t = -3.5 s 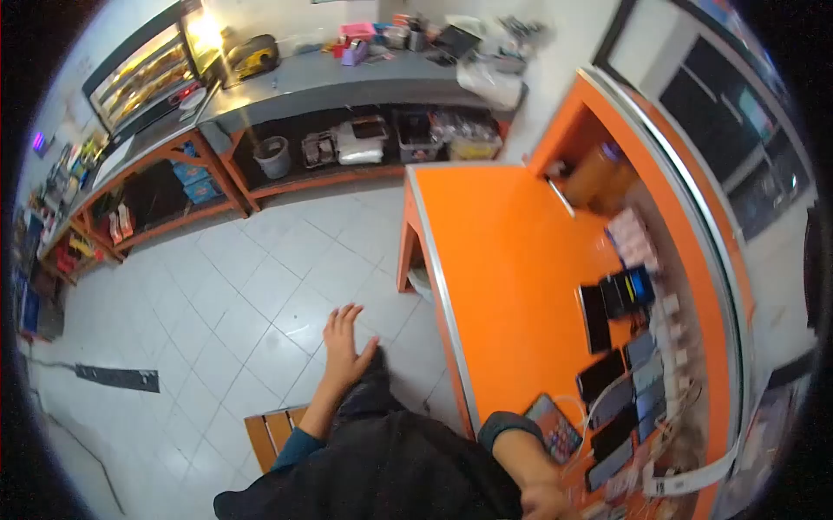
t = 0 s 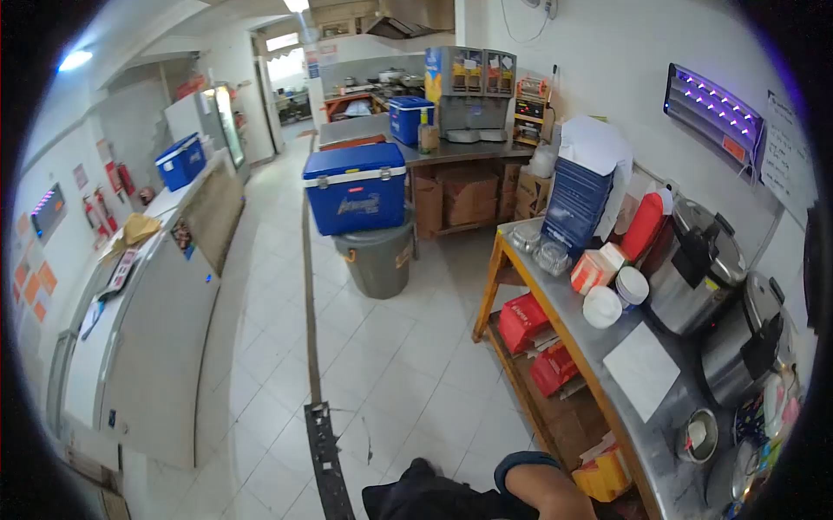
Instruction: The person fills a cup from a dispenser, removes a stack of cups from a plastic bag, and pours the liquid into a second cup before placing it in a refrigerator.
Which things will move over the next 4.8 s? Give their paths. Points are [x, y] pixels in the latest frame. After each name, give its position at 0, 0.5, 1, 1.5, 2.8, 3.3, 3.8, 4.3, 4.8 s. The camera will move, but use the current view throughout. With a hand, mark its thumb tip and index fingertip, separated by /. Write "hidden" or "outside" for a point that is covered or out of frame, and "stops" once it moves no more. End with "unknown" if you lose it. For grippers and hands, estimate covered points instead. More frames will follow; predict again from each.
Nestea lemon tea dispenser front panel: [465, 71] [465, 71] [465, 71] [465, 71] hidden hidden hidden [450, 62] [429, 88]

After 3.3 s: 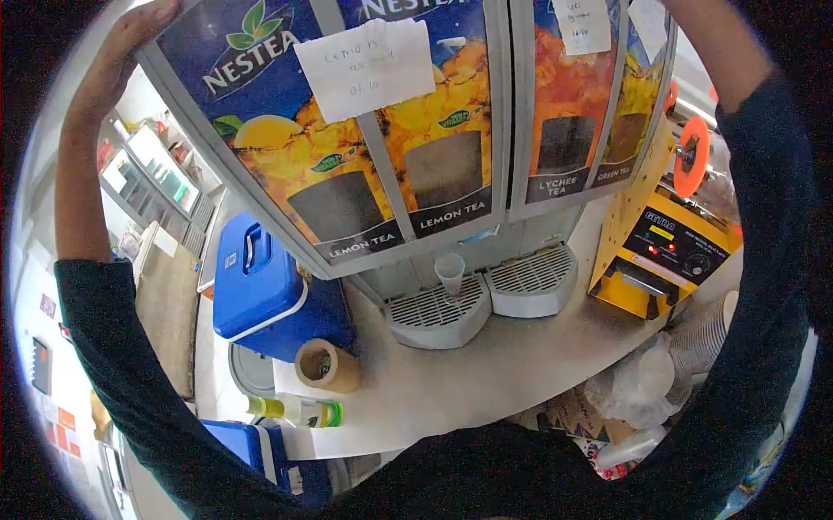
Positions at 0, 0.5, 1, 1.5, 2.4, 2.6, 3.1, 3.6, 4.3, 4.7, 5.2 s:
Nestea lemon tea dispenser front panel: hidden hidden [110, 294] [244, 265] stops
small clear measuring cup: [450, 274] [450, 274] [450, 274] [450, 274] [451, 253] [448, 246] stops

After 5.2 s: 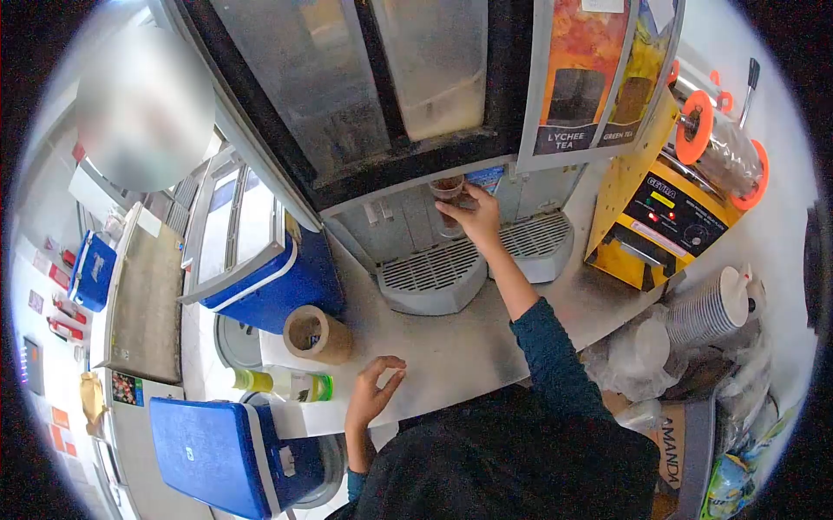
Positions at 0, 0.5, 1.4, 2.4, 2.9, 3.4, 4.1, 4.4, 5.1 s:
small clear measuring cup: [448, 201] [452, 200] [457, 235] stops
stack of clear plastic cups: [640, 416] [640, 416] [640, 416] [578, 452] [548, 466] [355, 422] [345, 427] [348, 412] [342, 388]
clear plastic bag with blue and yellow print: [640, 416] [640, 416] [640, 416] [578, 452] [548, 466] [339, 408] [331, 406] [334, 388] [330, 367]
left hand: [402, 374]/[401, 366] [404, 373]/[405, 367] [396, 371]/[399, 368] [519, 446]/[523, 439] [479, 474]/[466, 442] [333, 473]/[291, 463] [312, 375]/[287, 371] [343, 385]/[308, 367] [319, 359]/[314, 339]
right hand: [438, 205]/[451, 183] [440, 213]/[452, 193] [442, 247]/[466, 226] [613, 429]/[638, 422] [624, 466]/[625, 457] [427, 401]/[409, 391] [348, 391]/[331, 352] [343, 376]/[337, 343] [330, 356]/[306, 331]

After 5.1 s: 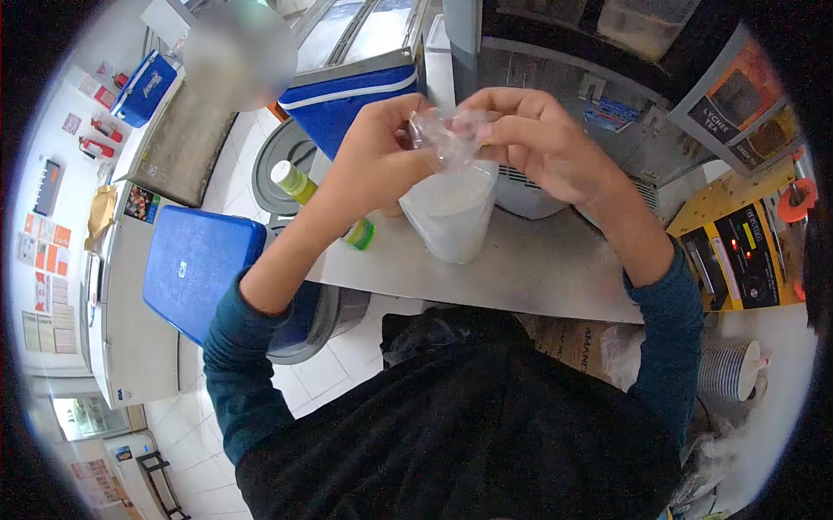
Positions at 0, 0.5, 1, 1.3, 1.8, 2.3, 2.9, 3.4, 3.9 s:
stack of clear plastic cups: [450, 208] [465, 211] [484, 204] [469, 197] [477, 186] [475, 187] [455, 170] [446, 163] [423, 149]
clear plastic bag with blue and yellow print: [449, 175] [466, 187] [486, 181] [465, 179] [478, 158] [483, 146] [415, 132] [405, 135] [428, 199]
left hand: [440, 162]/[442, 139] [463, 159]/[447, 146] [473, 166]/[463, 144] [449, 167]/[446, 127] [470, 189]/[447, 103] [476, 166]/[463, 104] [445, 147]/[432, 134] [416, 146]/[411, 127] [404, 77]/[401, 40]
right hand: [470, 156]/[448, 119] [472, 147]/[479, 109] [495, 177]/[497, 134] [475, 180]/[471, 135] [471, 145]/[495, 110] [523, 123]/[564, 106] [520, 80]/outside [462, 138]/[472, 125] [448, 80]/[458, 65]

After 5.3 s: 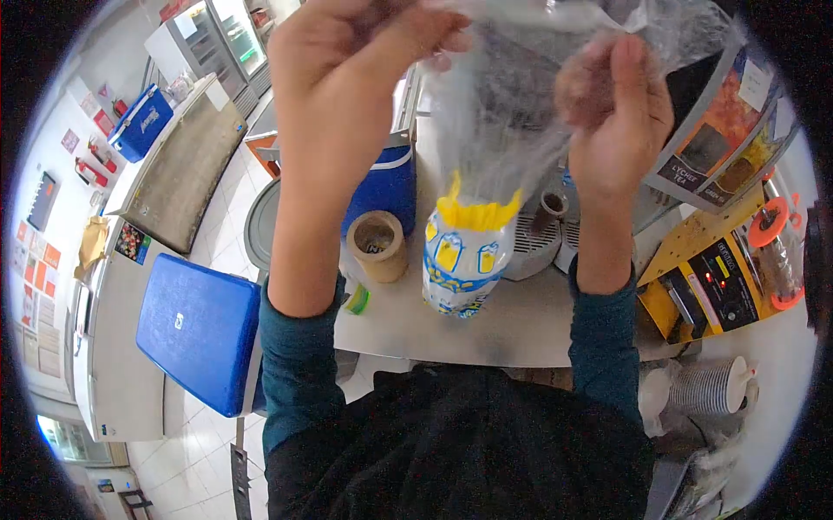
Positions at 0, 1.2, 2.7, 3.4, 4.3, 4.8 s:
stack of clear plastic cups: [462, 266] [469, 176] [428, 166] [317, 188] [338, 179] [354, 192]
clear plastic bag with blue and yellow print: [488, 182] [493, 232] [400, 277] [416, 314] [428, 249] [438, 234]
left hand: [426, 15]/outside [429, 268]/[428, 225] [425, 277]/[385, 235] [408, 311]/[391, 302] [337, 205]/[337, 178] [316, 183]/[326, 164]
right hand: [630, 54]/[594, 45] [455, 300]/[494, 216] [413, 288]/[418, 222] [359, 254]/[379, 204] [424, 238]/[441, 205] [343, 204]/[348, 173]

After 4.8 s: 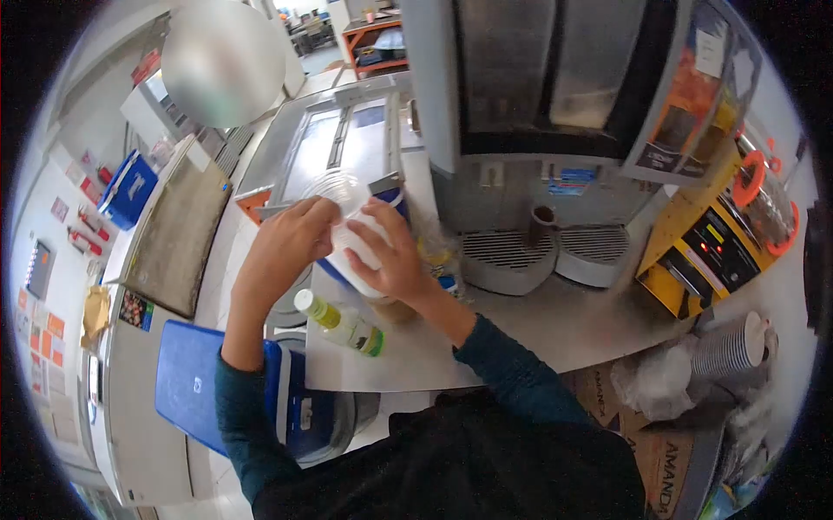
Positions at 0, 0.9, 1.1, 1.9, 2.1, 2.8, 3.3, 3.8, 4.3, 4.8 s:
small clear measuring cup: [540, 224] [545, 221] [546, 228] [531, 232] [531, 244] [551, 191] stops
clear plastic drinking cup: [338, 198] [483, 327] [502, 299] [504, 270] [500, 268] [499, 315] stops
left hand: [322, 238]/[329, 219] [503, 348]/[458, 312] [517, 320]/[477, 280] [522, 286]/[483, 253] [519, 286]/[478, 253] [518, 330]/[478, 301] [511, 338]/[478, 308] stops
right hand: [350, 254]/[350, 224] [531, 230]/[550, 214] [535, 242]/[550, 220] [531, 253]/[519, 247] [531, 254]/[530, 235] [541, 189]/[558, 173] stops

